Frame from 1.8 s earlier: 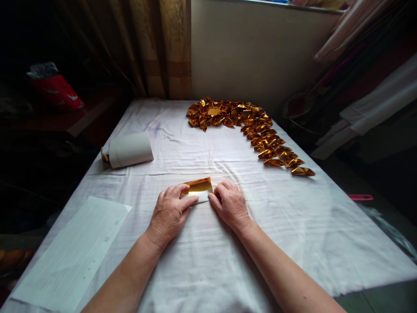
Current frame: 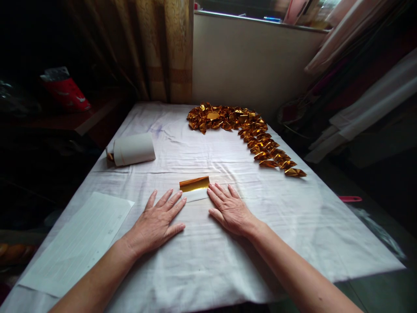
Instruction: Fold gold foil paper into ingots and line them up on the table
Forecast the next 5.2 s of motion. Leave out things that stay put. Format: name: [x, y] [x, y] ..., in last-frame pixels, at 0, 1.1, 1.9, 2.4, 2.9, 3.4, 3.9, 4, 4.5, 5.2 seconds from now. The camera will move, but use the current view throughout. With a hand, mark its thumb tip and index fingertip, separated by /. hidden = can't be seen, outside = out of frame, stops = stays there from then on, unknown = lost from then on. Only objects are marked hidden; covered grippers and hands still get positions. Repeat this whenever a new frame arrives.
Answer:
gold foil paper sheet: [195, 189] [196, 187] [195, 171] [196, 174] [193, 173] stops
left hand: [183, 225]/[187, 201] [185, 195]/[185, 194] [198, 190]/[198, 176] [196, 188]/[197, 176] [188, 176]/[190, 176] [186, 177]/[191, 174] [197, 190]/[198, 176] stops
right hand: [208, 210]/[204, 191] [211, 191]/[208, 190] [205, 165]/[204, 159] [211, 181]/[204, 176] [204, 175]/[204, 179] [202, 171]/[203, 173] [203, 169]/[204, 172] [203, 169]/[204, 172] [202, 170]/[204, 172] [207, 174]/[205, 172]

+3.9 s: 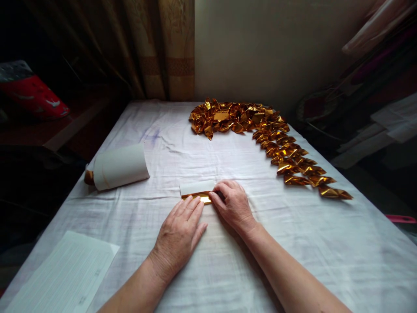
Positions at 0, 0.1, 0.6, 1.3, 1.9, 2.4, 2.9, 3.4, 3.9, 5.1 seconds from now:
left hand: [204, 223]/[206, 203] [204, 223]/[205, 203] [203, 222]/[205, 203] [203, 222]/[205, 204] [191, 225]/[194, 208] [183, 222]/[188, 208] [186, 221]/[190, 210] [191, 211]/[192, 206] [196, 213]/[191, 210] [191, 202]/[186, 207]
right hand: [211, 192]/[213, 195] [211, 191]/[213, 195] [210, 193]/[213, 195] [217, 197]/[214, 195] [216, 197]/[213, 195] [216, 195]/[212, 194] [208, 206]/[199, 202] [204, 206]/[198, 197] [198, 208]/[195, 208] [200, 202]/[200, 204]

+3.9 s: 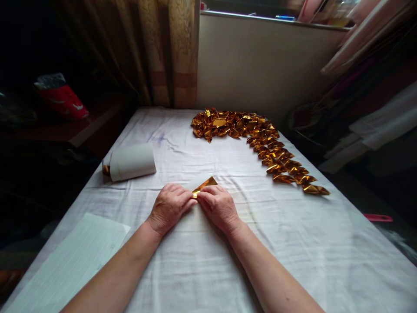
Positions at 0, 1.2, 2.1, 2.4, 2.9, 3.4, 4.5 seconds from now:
left hand: [197, 200]/[192, 199] [192, 193]/[188, 196] [185, 194]/[189, 192] [197, 199]/[200, 193] [195, 194]/[194, 196] [185, 194]/[188, 194] [196, 201]/[188, 198]
right hand: [198, 197]/[196, 198] [200, 193]/[200, 195] [202, 194]/[199, 196] [202, 193]/[199, 196] [209, 196]/[198, 187] [203, 200]/[199, 202] [203, 197]/[205, 201]

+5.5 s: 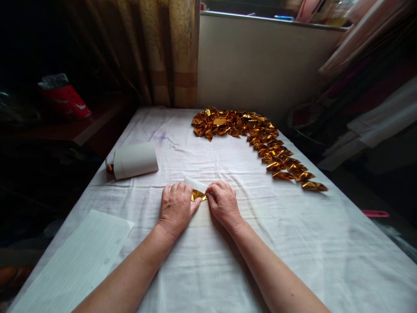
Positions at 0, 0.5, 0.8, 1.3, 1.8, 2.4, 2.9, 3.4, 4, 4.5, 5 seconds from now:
left hand: [198, 198]/[190, 195] [198, 198]/[190, 194] [198, 196]/[190, 194] [198, 197]/[190, 194] [195, 199]/[189, 195] [191, 200]/[189, 195] [191, 198]/[190, 195] [191, 197]/[187, 198] [193, 198]/[186, 200] [192, 198]/[187, 200] [187, 193]/[187, 191]
right hand: [207, 193]/[205, 194] [203, 195]/[203, 194] [201, 192]/[204, 194] [205, 196]/[204, 198] [203, 201]/[202, 200] [199, 200]/[203, 199] [202, 196]/[204, 197] [205, 198]/[204, 197] [205, 196]/[205, 197] [207, 195]/[205, 196] [209, 193]/[208, 195]

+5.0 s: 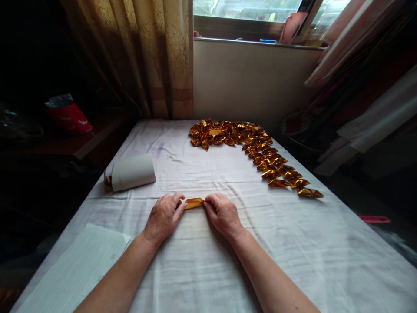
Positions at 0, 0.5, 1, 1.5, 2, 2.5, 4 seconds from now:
left hand: [185, 203]/[184, 201] [184, 202]/[183, 198] [187, 204]/[188, 204] [186, 204]/[187, 205] [198, 219]/[199, 200] [184, 226]/[187, 203] [189, 207]/[185, 202]
right hand: [206, 203]/[205, 205] [205, 200]/[204, 198] [206, 199]/[204, 200] [194, 214]/[194, 196] [198, 213]/[199, 196] [198, 213]/[199, 196] [201, 209]/[200, 211]

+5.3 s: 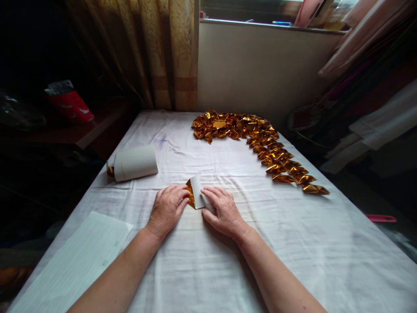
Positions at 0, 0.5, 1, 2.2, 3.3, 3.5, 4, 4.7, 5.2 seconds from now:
left hand: [187, 199]/[190, 195] [185, 198]/[190, 191] [189, 202]/[191, 198] [193, 207]/[191, 198] [183, 209]/[194, 200] [182, 208]/[198, 195] [184, 207]/[199, 198] [190, 208]/[199, 202] [189, 204]/[195, 207]
right hand: [207, 210]/[199, 192] [205, 209]/[196, 189] [197, 208]/[194, 207] [194, 202]/[197, 204] [211, 196]/[204, 185] [216, 202]/[202, 189] [218, 205]/[204, 190] [209, 203]/[201, 199] [200, 207]/[195, 207]

